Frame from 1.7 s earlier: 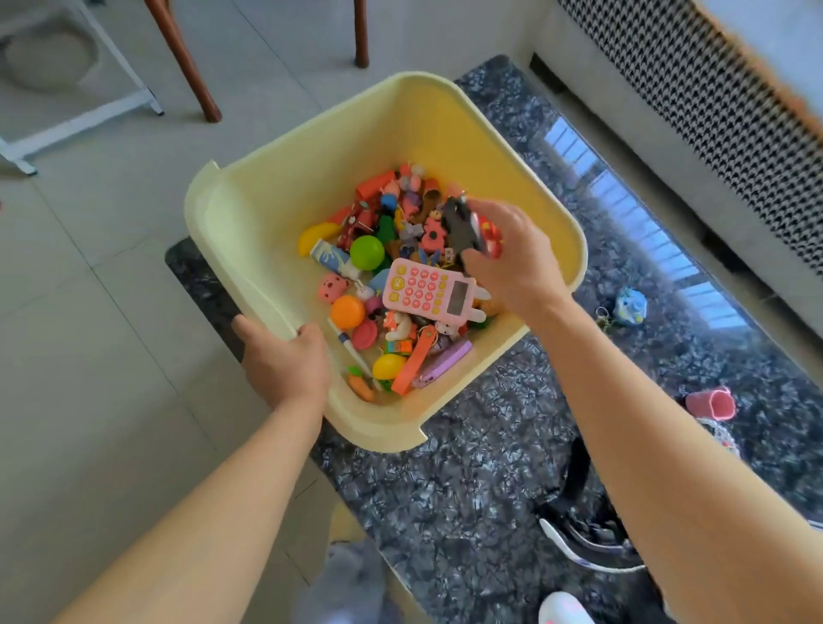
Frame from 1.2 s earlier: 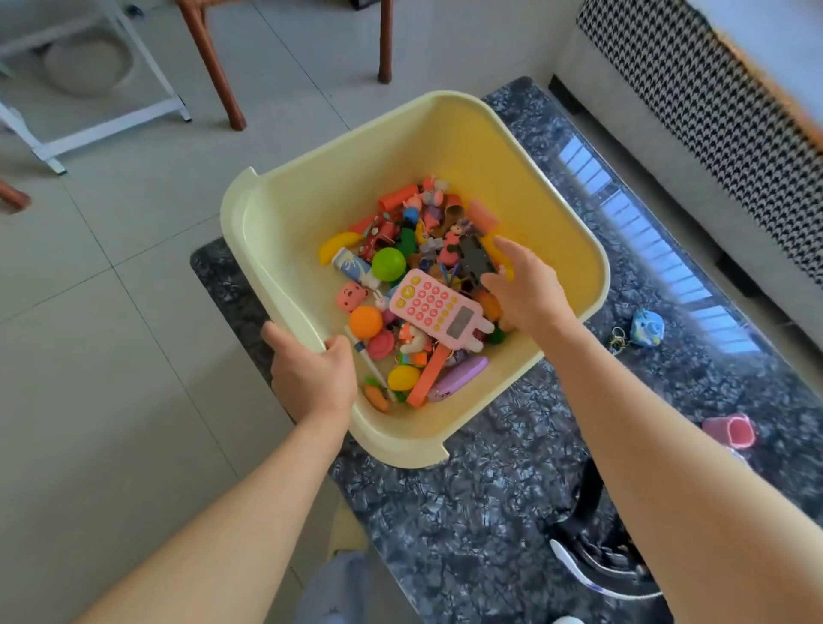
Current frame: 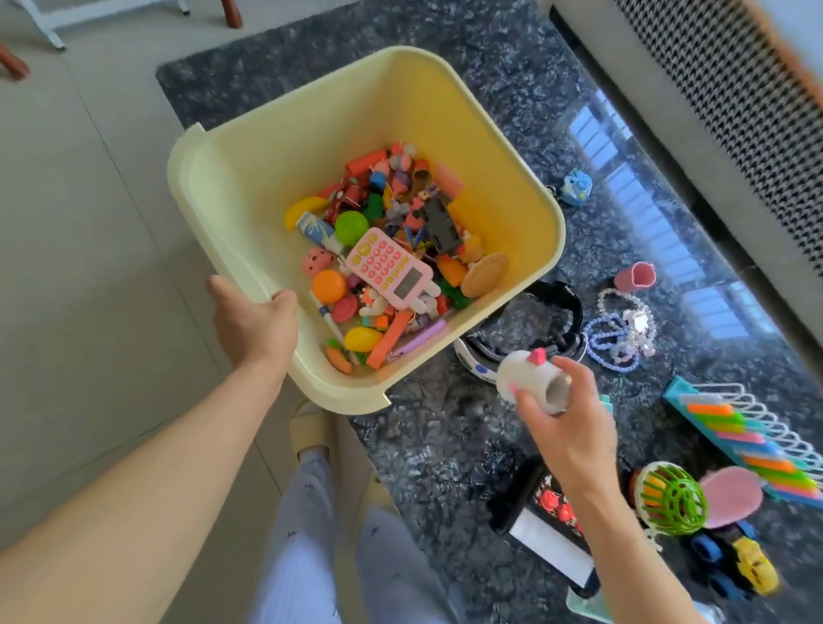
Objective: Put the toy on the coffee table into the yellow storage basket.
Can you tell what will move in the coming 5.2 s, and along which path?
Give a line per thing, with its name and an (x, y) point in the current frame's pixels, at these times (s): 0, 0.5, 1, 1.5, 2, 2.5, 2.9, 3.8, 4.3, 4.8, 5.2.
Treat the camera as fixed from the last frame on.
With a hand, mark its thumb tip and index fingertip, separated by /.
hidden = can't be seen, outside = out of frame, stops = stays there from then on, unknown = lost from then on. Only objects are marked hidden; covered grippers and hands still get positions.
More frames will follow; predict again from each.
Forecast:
yellow storage basket: (368, 225) (373, 231) (374, 223) (370, 218) (371, 224) (370, 226) (366, 222) (426, 174) (437, 164) (433, 147) (433, 146)
white toy cup with pink handle: (532, 380) (372, 191) (440, 133) stops
black and white toy headset: (517, 332) (517, 332) (517, 332) (516, 340) (605, 194) (373, 134) (365, 163) (440, 99) stops
blue keychain toy with strap: (575, 188) (575, 188) (575, 188) (575, 188) (575, 188) (575, 188) (575, 188) (575, 188) (575, 188) (574, 260) (618, 275)
left hand: (280, 293)/(235, 280) (278, 296)/(238, 280) (283, 286)/(229, 278) (277, 286)/(226, 277) (279, 288)/(242, 283) (279, 288)/(236, 274) (277, 285)/(225, 266) (330, 219)/(293, 207) (340, 199)/(305, 188) (348, 185)/(314, 169) (347, 186)/(317, 169)
right hand: (518, 385)/(551, 355) (370, 192)/(370, 150) (585, 210)/(589, 185) (523, 378)/(508, 336) (562, 227)/(604, 150) (375, 70)/(358, 84) (364, 95)/(374, 128) (556, 208)/(574, 183) (557, 217)/(575, 180) (573, 283)/(570, 262) (611, 279)/(622, 272)

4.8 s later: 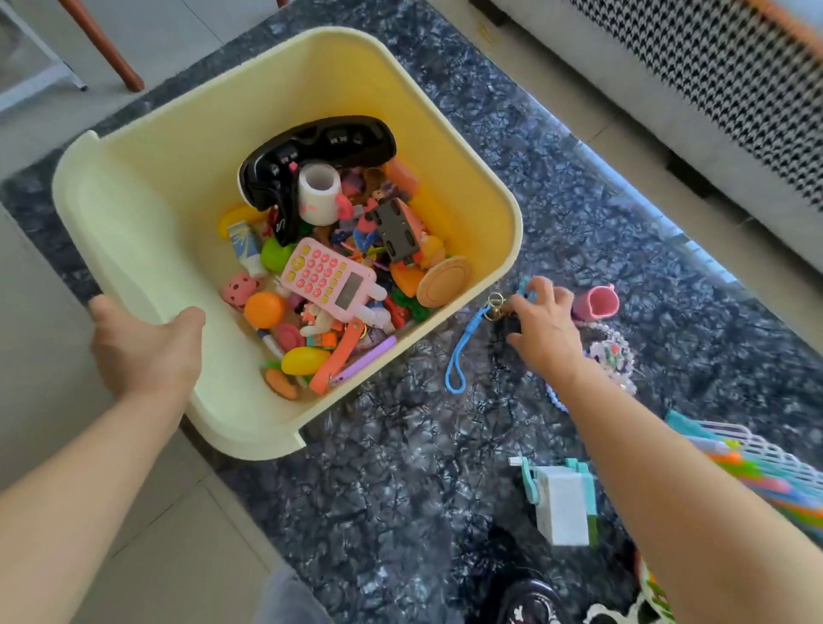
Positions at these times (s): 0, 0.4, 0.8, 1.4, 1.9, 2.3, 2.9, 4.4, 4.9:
yellow storage basket: (288, 234) (279, 241) (284, 253) (257, 250) (317, 249) (300, 245) (293, 253) (290, 254) (321, 260)
blue keychain toy with strap: (525, 291) (562, 330) (462, 74) (443, 260) stops
bunch of bead bracelets: (604, 363) (604, 363) (604, 363) (604, 363) (582, 367) (552, 380) (577, 182) (467, 303) (467, 303)
small pink cup: (595, 304) (595, 304) (595, 304) (595, 304) (595, 304) (595, 304) (595, 304) (572, 262) (444, 410)
left hand: (190, 309)/(143, 300) (188, 312)/(137, 306) (184, 312)/(134, 312) (297, 333)/(295, 306) (357, 389)/(364, 368) (354, 389)/(362, 367) (363, 378)/(370, 362) (368, 379)/(373, 377) (359, 411)/(377, 394)
right hand: (523, 329)/(515, 303) (545, 352)/(552, 351) (444, 99)/(448, 69) (594, 333)/(597, 303) (551, 407)/(586, 342) (568, 405)/(557, 379) (559, 158)/(615, 79) (556, 290)/(584, 246) (510, 336)/(511, 304)

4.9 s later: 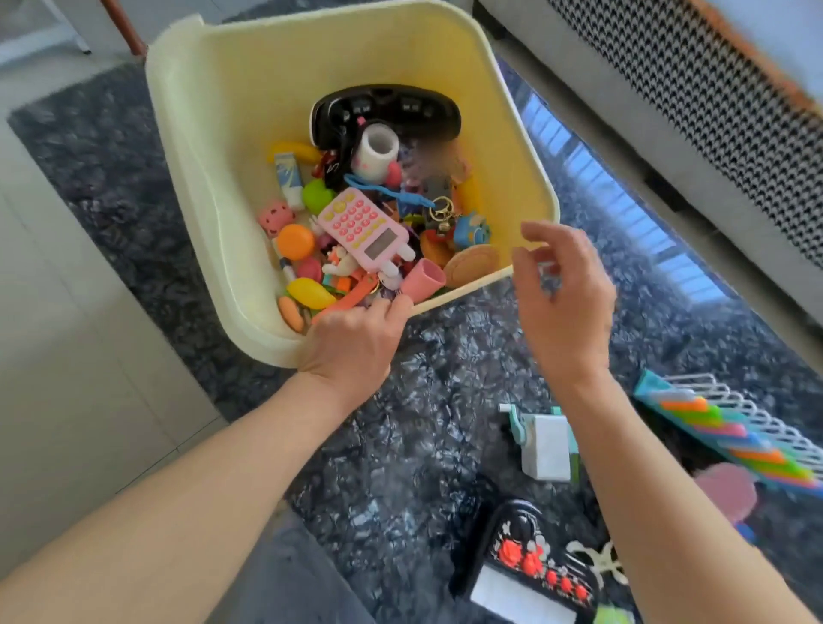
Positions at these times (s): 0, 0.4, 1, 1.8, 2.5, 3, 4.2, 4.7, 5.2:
yellow storage basket: (350, 178) (392, 217) (409, 226) (415, 229) (397, 227) (404, 228) (400, 246) (394, 271) (409, 276)
white and teal crank pencil sharpener: (547, 445) (550, 446) (643, 355) (472, 281) (462, 218) stops
black toy piano: (534, 570) (534, 570) (534, 570) (534, 570) (534, 570) (536, 532) (468, 287) (492, 291) (492, 291)
left hand: (371, 328)/(387, 316) (380, 366)/(396, 360) (397, 383)/(404, 367) (418, 363)/(408, 333) (422, 390)/(396, 370) (426, 396)/(395, 390) (406, 406)/(407, 399) (503, 429)/(484, 419) (500, 433)/(466, 431)
right hand: (519, 247)/(521, 222) (531, 466)/(576, 446) (625, 378)/(676, 356) (462, 304)/(500, 257) (508, 527)/(550, 454) (498, 596)/(573, 472) (427, 279)/(509, 228) (559, 292)/(598, 253) (616, 537)/(650, 469)

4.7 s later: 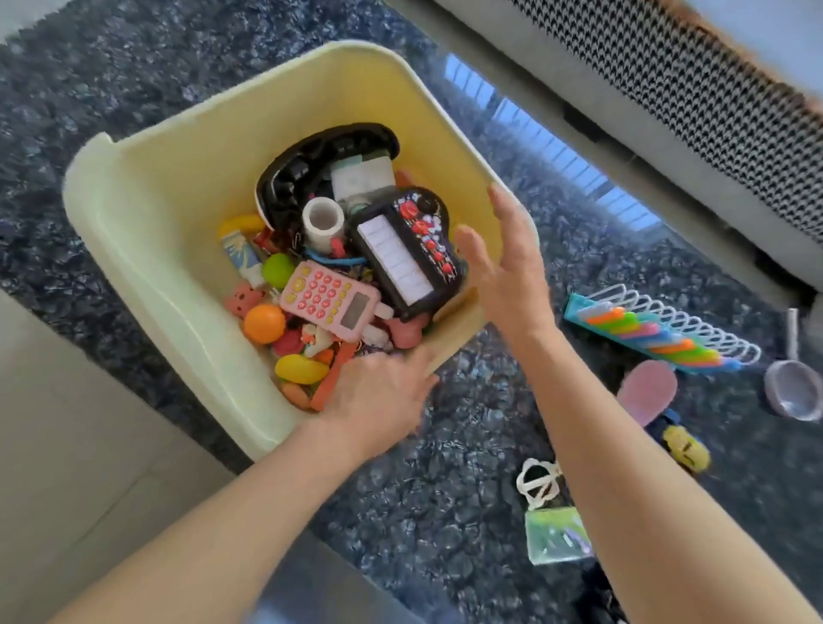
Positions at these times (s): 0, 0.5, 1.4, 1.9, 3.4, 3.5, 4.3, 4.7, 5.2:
yellow storage basket: (302, 238) (320, 241) (316, 244) (333, 243) (317, 238) (311, 234) (295, 238) (295, 238) (359, 266)
green cage rattle ball: hidden (580, 413) (461, 232) (420, 168) (327, 134) stops
rainbow toy xylophone with white loops: (661, 331) (661, 331) (661, 331) (661, 331) (641, 283) (568, 255) (235, 305) (233, 299) (247, 303)
left hand: (433, 366)/(417, 362) (429, 370)/(401, 376) (418, 363)/(395, 361) (417, 370)/(398, 362) (393, 346)/(397, 334) (339, 341)/(351, 302) (213, 264)/(232, 259) (246, 278)/(244, 279) (444, 369)/(426, 324)
right hand: (456, 225)/(489, 183) (561, 442)/(582, 377) (462, 258)/(478, 178) (414, 205)/(460, 104) (699, 267)/(690, 250) (633, 225)/(617, 198) (260, 224)/(243, 238) (441, 263)/(417, 264) (575, 494)/(597, 459)

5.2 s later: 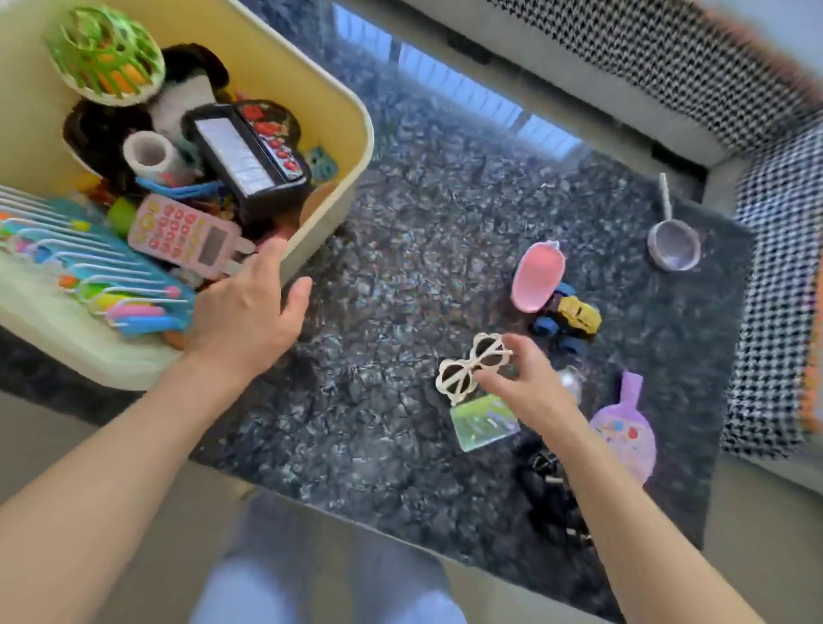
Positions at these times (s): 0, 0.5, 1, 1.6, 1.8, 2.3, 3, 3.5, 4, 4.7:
yellow storage basket: (148, 167) (173, 180) (130, 178) (110, 161) (93, 161) (150, 200) (160, 216) (228, 236) (238, 229) (284, 242)
white flower-shaped sunglasses: (472, 367) (469, 358) (464, 316) (188, 240) stops
flat green plastic case: (485, 421) (485, 421) (485, 421) (485, 421) (485, 421) (464, 421) (452, 276) (283, 341) (403, 293) (403, 293)
left hand: (303, 275)/(278, 236) (302, 288)/(284, 239) (274, 324)/(286, 273) (227, 318)/(238, 305) (206, 322)/(238, 299) (229, 335)/(220, 320) (263, 368)/(247, 378) (251, 401)/(208, 411) (255, 399)/(245, 389) (395, 365)/(370, 366)
right hand: (473, 371)/(494, 339) (464, 424)/(448, 340) (445, 295)/(456, 284) (85, 123)/(118, 82) (319, 203)/(310, 162) (459, 450)/(466, 377) (403, 351)/(438, 268) (261, 356)/(280, 364) (369, 310)/(358, 302) (567, 326)/(577, 301)

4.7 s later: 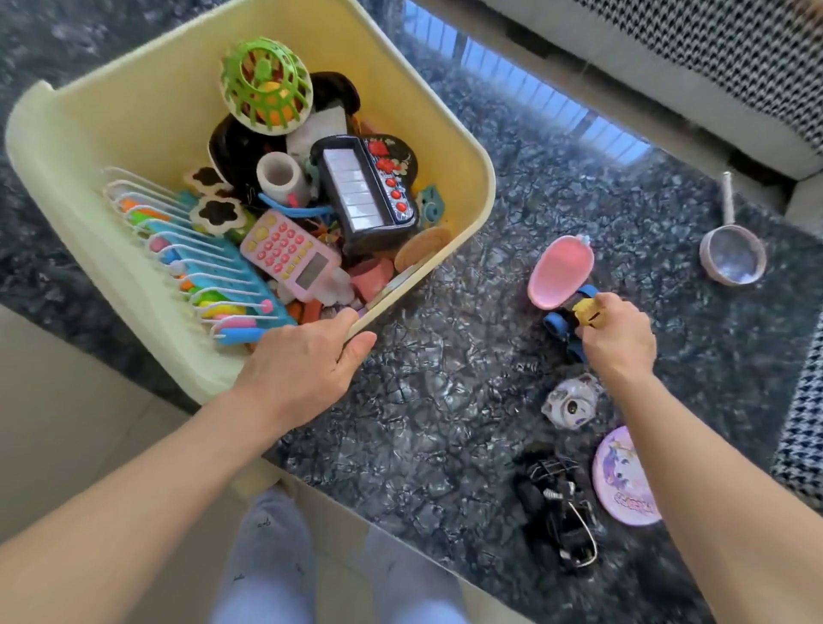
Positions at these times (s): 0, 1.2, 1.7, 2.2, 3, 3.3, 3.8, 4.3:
yellow storage basket: (255, 187) (256, 196) (258, 193) (276, 185) (388, 127) (495, 99) (520, 89) (511, 108)
yellow toy truck with blue wheels: (579, 322) (457, 172) stops
pink toy bathtub: (561, 272) (542, 267) (551, 240) (231, 176) (447, 108) stops
small pink strainer: (733, 253) (733, 253) (733, 253) (733, 253) (733, 253) (737, 250) (676, 292) outside
left hand: (372, 335)/(352, 337) (345, 325)/(342, 339) (351, 327)/(347, 341) (350, 337)/(339, 351) (471, 276)/(463, 266) (553, 247)/(542, 235) (568, 234)/(557, 228) (522, 253)/(494, 260)
right hand: (587, 329)/(602, 303) (550, 240)/(552, 216) (531, 260)/(530, 249) (243, 191)/(232, 155) (657, 268)/(658, 245) (678, 267)/(689, 250) (650, 304)/(660, 299) outside

